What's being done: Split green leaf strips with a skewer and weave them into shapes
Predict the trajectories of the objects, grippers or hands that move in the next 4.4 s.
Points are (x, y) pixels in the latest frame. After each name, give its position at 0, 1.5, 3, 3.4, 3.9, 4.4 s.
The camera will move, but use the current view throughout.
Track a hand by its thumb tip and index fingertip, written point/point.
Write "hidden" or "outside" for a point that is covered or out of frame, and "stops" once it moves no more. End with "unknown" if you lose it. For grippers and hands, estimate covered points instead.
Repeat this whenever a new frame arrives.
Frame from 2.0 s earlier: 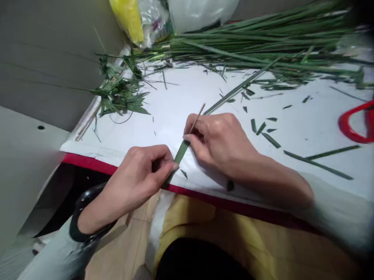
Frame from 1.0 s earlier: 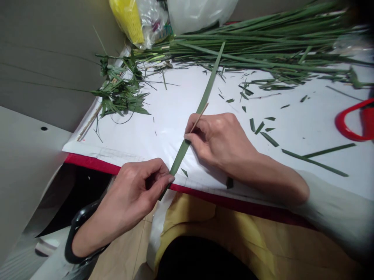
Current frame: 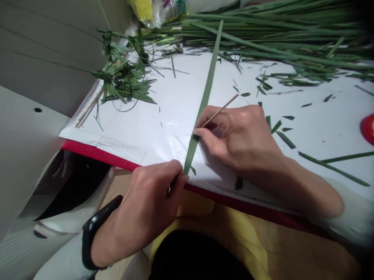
long green leaf strip: (203, 109) (196, 118) (196, 147) (196, 157) (197, 175) (195, 196)
thin wooden skewer: (219, 112) (219, 110) (213, 111) (212, 110) (210, 110) (211, 106)
left hand: (181, 175)/(176, 191) (186, 194)/(187, 211) (189, 217)/(192, 239) (189, 229)/(187, 252) (191, 247)/(190, 272) (188, 261)/outside

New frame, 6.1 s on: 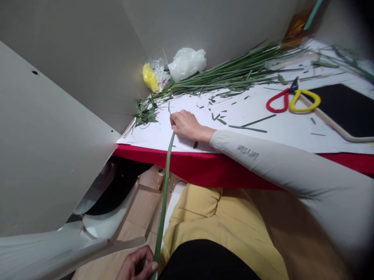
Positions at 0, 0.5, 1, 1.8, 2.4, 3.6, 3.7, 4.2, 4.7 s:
long green leaf strip: (166, 187) (165, 196) (165, 193) (164, 187) (215, 82) (221, 82) (222, 83) (202, 82) (202, 86)
thin wooden skewer: (170, 111) (166, 120) hidden hidden hidden (202, 102) (202, 102) (202, 102) hidden
right hand: (176, 126)/(172, 124) (175, 128)/(168, 125) (180, 121)/(178, 122) (163, 173)/(159, 166) (223, 42)/(220, 48) (259, 23)/(254, 33) (261, 23)/(257, 29) (203, 75)/(202, 78) (206, 80)/(210, 77)

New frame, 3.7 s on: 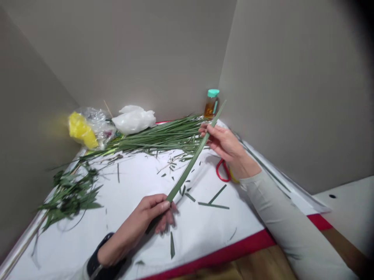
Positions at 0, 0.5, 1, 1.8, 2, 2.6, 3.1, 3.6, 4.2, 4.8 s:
long green leaf strip: (188, 169) (169, 168) (166, 165) (160, 156) (158, 150) (150, 160) (160, 174) (163, 171) stops
left hand: (175, 201)/(175, 212) (167, 197)/(175, 200) (164, 199)/(173, 201) (166, 193)/(172, 195) (164, 185)/(169, 188) (153, 179)/(158, 183) (158, 188)/(163, 182) (165, 192)/(165, 190) (167, 198)/(168, 196) (165, 197)/(166, 192)
right hand: (205, 126)/(202, 127) (169, 162)/(167, 162) (170, 161)/(171, 153) (156, 151)/(162, 152) (156, 144)/(161, 146) (152, 142)/(159, 133) (168, 136)/(168, 134) (163, 154)/(161, 151) (160, 160)/(162, 153) (156, 153)/(160, 151)

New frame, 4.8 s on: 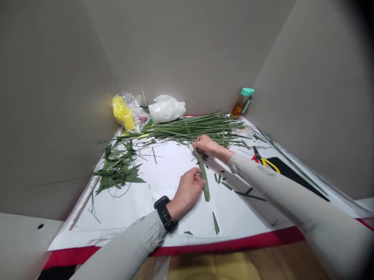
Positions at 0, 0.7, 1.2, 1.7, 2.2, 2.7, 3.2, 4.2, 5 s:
long green leaf strip: (199, 159) (202, 154) (201, 150) (201, 151) (202, 155) (205, 150) (207, 142) (208, 142) (214, 140)
right hand: (189, 143)/(190, 142) (194, 135)/(193, 136) (200, 144)/(194, 136) (196, 142)/(192, 127) (197, 149)/(187, 144) (206, 134)/(194, 131) (210, 122)/(197, 122) (217, 123)/(202, 119) (228, 113)/(214, 110)

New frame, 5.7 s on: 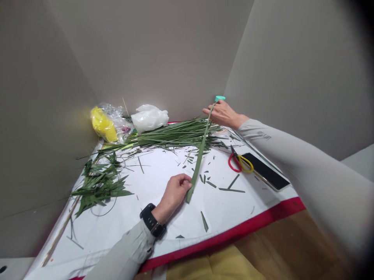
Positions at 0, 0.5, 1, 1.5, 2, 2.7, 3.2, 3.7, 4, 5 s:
long green leaf strip: (202, 148) (202, 149) (194, 160) (194, 163) (189, 159) (182, 163) (177, 163) (182, 169) (183, 171) (185, 172)
left hand: (192, 185)/(193, 185) (193, 186)/(194, 187) (191, 182)/(191, 181) (194, 179)/(192, 175) (193, 173)/(189, 168) (188, 176)/(183, 170) (185, 177)/(182, 170) (188, 183)/(186, 174) (188, 185)/(188, 177) (190, 186)/(190, 181)
right hand: (212, 114)/(207, 115) (212, 119)/(210, 120) (208, 150)/(203, 148) (215, 162)/(211, 164) (207, 174)/(203, 172) (193, 187)/(191, 191) (190, 183)/(189, 180) (193, 191)/(193, 195) (195, 194)/(197, 200) (195, 196)/(194, 206)

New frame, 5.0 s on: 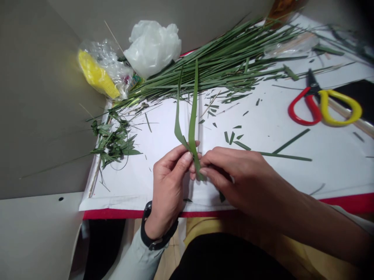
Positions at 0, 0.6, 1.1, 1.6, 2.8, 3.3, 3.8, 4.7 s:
long green leaf strip: (192, 131) (190, 131) (189, 131) (186, 131) (210, 125) (221, 121) (230, 119) (232, 117)
left hand: (197, 152)/(200, 143) (198, 150)/(201, 142) (199, 154)/(200, 141) (196, 153)/(198, 140) (224, 148)/(224, 136) (236, 148)/(238, 135) (244, 146)/(244, 135) (245, 144)/(244, 134)
right hand: (205, 166)/(203, 178) (203, 166)/(204, 177) (203, 164)/(205, 174) (202, 165)/(205, 166) (238, 165)/(226, 160) (245, 156)/(240, 153) (261, 159)/(245, 157) (273, 168)/(255, 154)

